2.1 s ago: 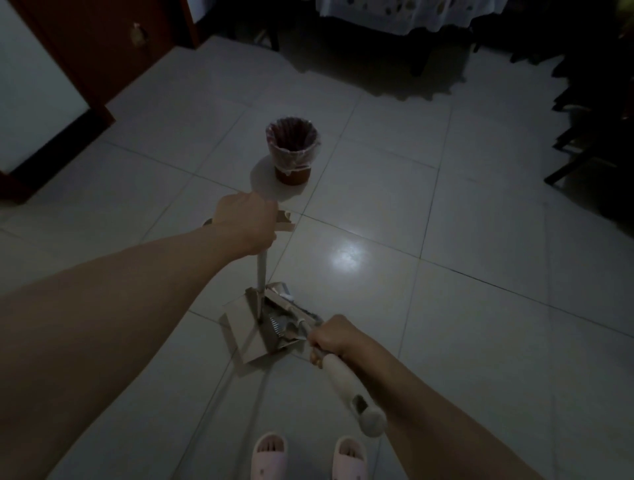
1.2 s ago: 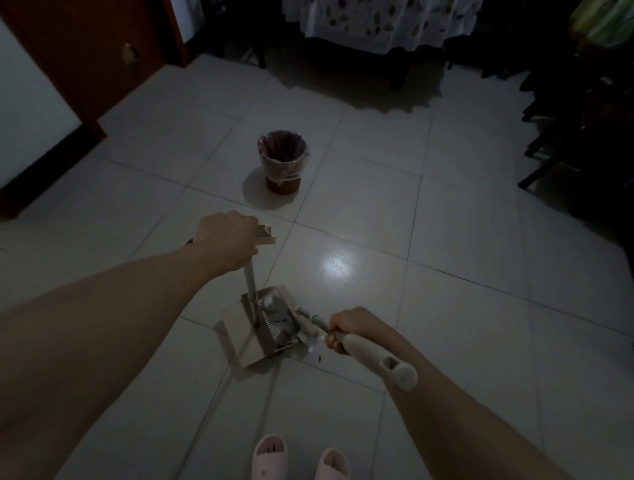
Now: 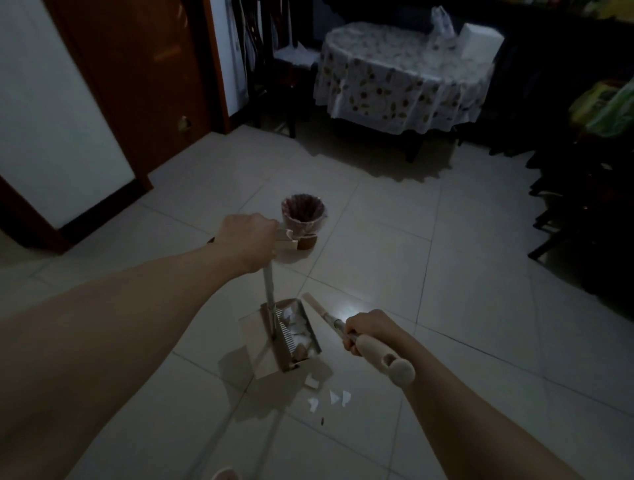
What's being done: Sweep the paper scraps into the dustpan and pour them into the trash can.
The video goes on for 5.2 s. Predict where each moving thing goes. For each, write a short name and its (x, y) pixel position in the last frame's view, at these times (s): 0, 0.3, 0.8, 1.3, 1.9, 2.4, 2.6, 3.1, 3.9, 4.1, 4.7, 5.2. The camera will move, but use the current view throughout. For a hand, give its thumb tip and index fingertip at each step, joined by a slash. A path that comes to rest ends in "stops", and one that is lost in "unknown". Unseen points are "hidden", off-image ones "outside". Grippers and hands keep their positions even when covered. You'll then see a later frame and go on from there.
beige long-handled dustpan: (274, 336) (239, 295) (235, 218) (226, 156) (232, 100) (257, 100) (257, 102) (263, 115) (272, 117) (268, 118) (253, 116) (257, 125)
beige broom: (342, 329) (313, 301) (300, 238) (287, 168) (280, 135) (307, 143) (310, 145) (307, 156) (292, 164) (288, 167) (285, 176) (288, 187)
pile of white paper scraps: (297, 332) (270, 298) (265, 230) (254, 168) (259, 122) (279, 126) (280, 127) (280, 143) (275, 153) (271, 153) (273, 148) (275, 154)
left hand: (276, 244)/(269, 231) (259, 207)/(253, 195) (249, 140)/(248, 130) (242, 73)/(240, 64) (257, 50)/(259, 40) (281, 68)/(283, 61) (283, 72)/(286, 69) (280, 96)/(283, 101) (256, 116)/(259, 119) (253, 116)/(258, 118) (238, 137)/(241, 140) (240, 153)/(241, 156)
right hand: (347, 332)/(343, 336) (324, 304)/(318, 309) (305, 241)/(303, 247) (292, 172)/(289, 173) (284, 138)/(281, 139) (310, 144)/(308, 148) (313, 144)/(311, 146) (311, 156)/(308, 157) (296, 166)/(294, 166) (291, 169)/(288, 169) (287, 175)/(288, 178) (293, 189)/(290, 190)

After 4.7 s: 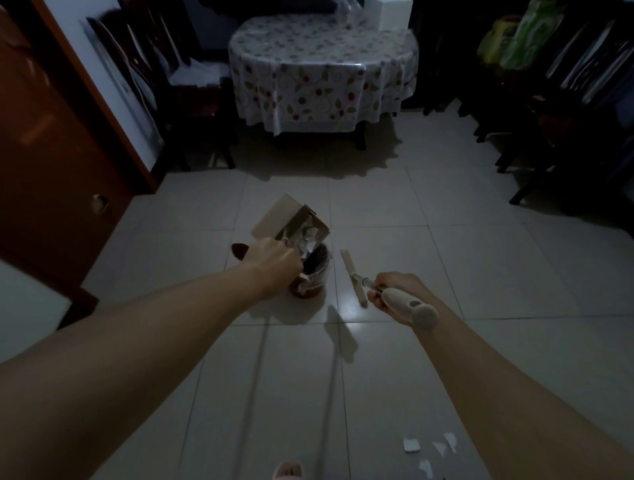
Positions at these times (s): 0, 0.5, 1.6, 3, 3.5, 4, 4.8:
beige long-handled dustpan: (291, 222) (300, 231) (309, 242) (311, 241) (313, 244) (322, 242) (322, 258)
beige broom: (369, 285) (383, 301) (390, 310) (384, 312) (380, 311) (385, 311) (399, 337)
pile of white paper scraps: (306, 238) (304, 237) (311, 248) (302, 259) hidden hidden (308, 273)
left hand: (286, 263)/(284, 261) (296, 283)/(293, 282) (311, 292)/(308, 291) (311, 286)/(311, 278) (304, 278)/(300, 277) (308, 273)/(305, 269) (293, 259)/(291, 249)
right hand: (374, 285)/(371, 285) (392, 302)/(389, 304) (398, 313)/(392, 309) (394, 318)/(387, 316) (390, 316)/(382, 312) (395, 318)/(390, 317) (410, 340)/(404, 335)

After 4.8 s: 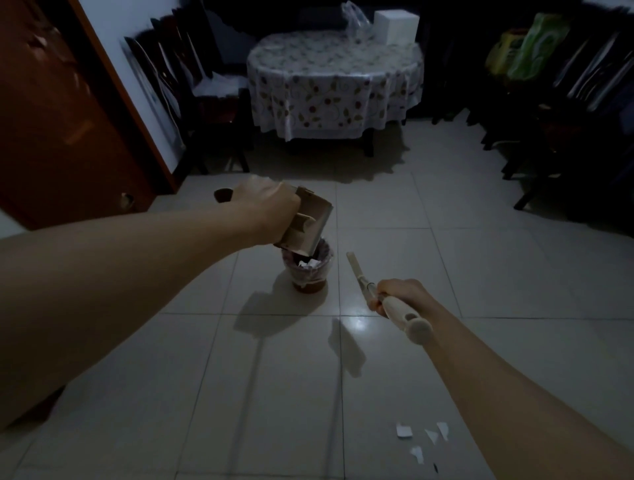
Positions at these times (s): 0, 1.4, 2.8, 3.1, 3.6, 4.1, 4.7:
beige long-handled dustpan: (305, 220) (424, 466) (404, 474) (378, 466) (359, 465) outside outside
beige broom: (369, 290) outside outside outside outside outside outside
few white paper scraps: (423, 437) (423, 437) (423, 437) (392, 450) outside outside outside
left hand: (282, 219)/(281, 212) (418, 419)/(415, 409) (423, 417)/(421, 413) (405, 416)/(397, 403) (367, 408)/(363, 399) (345, 408)/(343, 400) (326, 415)/(322, 405)
right hand: (378, 293)/(374, 289) outside outside outside outside outside outside

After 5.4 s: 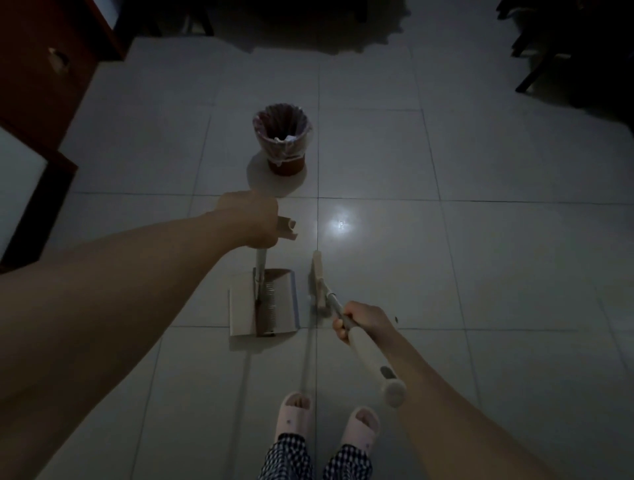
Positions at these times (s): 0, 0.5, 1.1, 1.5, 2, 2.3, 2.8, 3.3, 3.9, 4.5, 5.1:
beige long-handled dustpan: (262, 301) (253, 304) (240, 273) (227, 203) (239, 91) outside outside outside outside outside outside
beige broom: (338, 307) (344, 292) (336, 262) (341, 208) (360, 112) (363, 62) (355, 26) (371, 39) (385, 59) (389, 59) (377, 62)
left hand: (268, 230)/(264, 224) (254, 234)/(250, 223) (220, 189)/(222, 176) (200, 108)/(210, 101) outside outside outside (293, 8)/(292, 20) (328, 68)/(315, 56) (331, 70)/(309, 67) (302, 93)/(294, 95)
right hand: (345, 319)/(339, 321) (356, 303)/(350, 305) (351, 270)/(342, 270) (355, 215)/(348, 215) (374, 115)/(369, 113) (374, 66)/(374, 59) (359, 26)/(353, 31) (378, 37)/(371, 46) (391, 57)/(386, 65) (395, 58)/(389, 64) (382, 59)/(375, 65)

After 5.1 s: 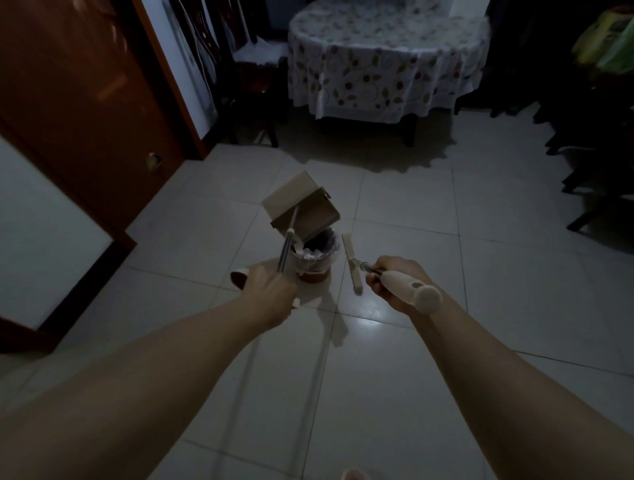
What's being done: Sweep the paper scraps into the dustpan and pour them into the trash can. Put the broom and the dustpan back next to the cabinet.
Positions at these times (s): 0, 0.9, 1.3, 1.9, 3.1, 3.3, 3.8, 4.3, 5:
beige long-handled dustpan: (300, 208) (292, 214) (286, 214) (238, 262) outside outside outside outside outside
beige broom: (369, 269) (366, 271) (366, 273) (358, 285) outside outside outside outside (470, 470)
left hand: (287, 295)/(282, 291) (302, 289)/(296, 281) (305, 265)/(286, 253) (289, 233)/(257, 226) outside/(355, 477) outside outside (396, 453)/(388, 444) (387, 453)/(373, 449)
right hand: (373, 269)/(368, 269) (369, 273)/(369, 272) (370, 273)/(370, 274) (366, 284)/(366, 284) outside outside outside (487, 462)/(474, 463) (466, 463)/(458, 444)

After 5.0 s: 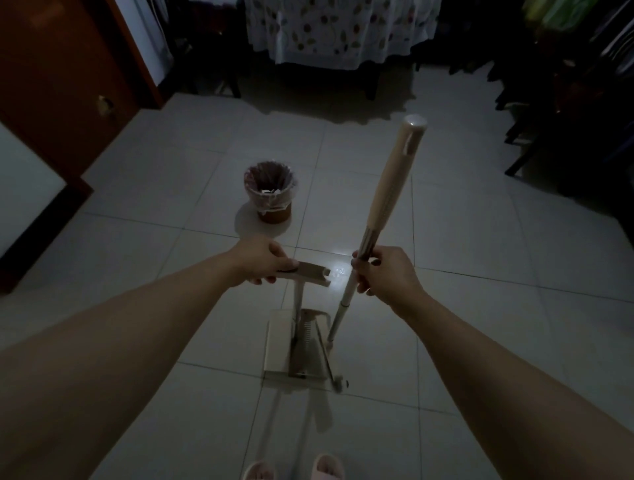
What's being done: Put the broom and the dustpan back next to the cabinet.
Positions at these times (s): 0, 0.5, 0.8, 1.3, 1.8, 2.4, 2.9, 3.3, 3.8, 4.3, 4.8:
beige long-handled dustpan: (295, 341) (278, 360) (284, 364) (286, 365) (279, 359) (277, 360) (276, 362) (244, 379) (167, 439) outside outside
beige broom: (359, 267) (344, 278) (347, 279) (346, 281) (335, 272) (323, 268) (324, 271) (296, 257) (193, 240) outside hidden
left hand: (299, 261)/(292, 266) (304, 266)/(297, 277) (309, 268)/(299, 284) (313, 266)/(303, 281) (303, 257)/(295, 270) (290, 255)/(282, 271) (291, 258)/(281, 274) (258, 245)/(246, 269) (135, 248)/(126, 288) outside unknown
right hand: (354, 259)/(353, 254) (340, 265)/(344, 261) (342, 267)/(346, 264) (337, 265)/(347, 266) (330, 252)/(335, 259) (318, 260)/(319, 265) (316, 264)/(319, 270) (285, 250)/(292, 255) (172, 240)/(191, 239) outside unknown

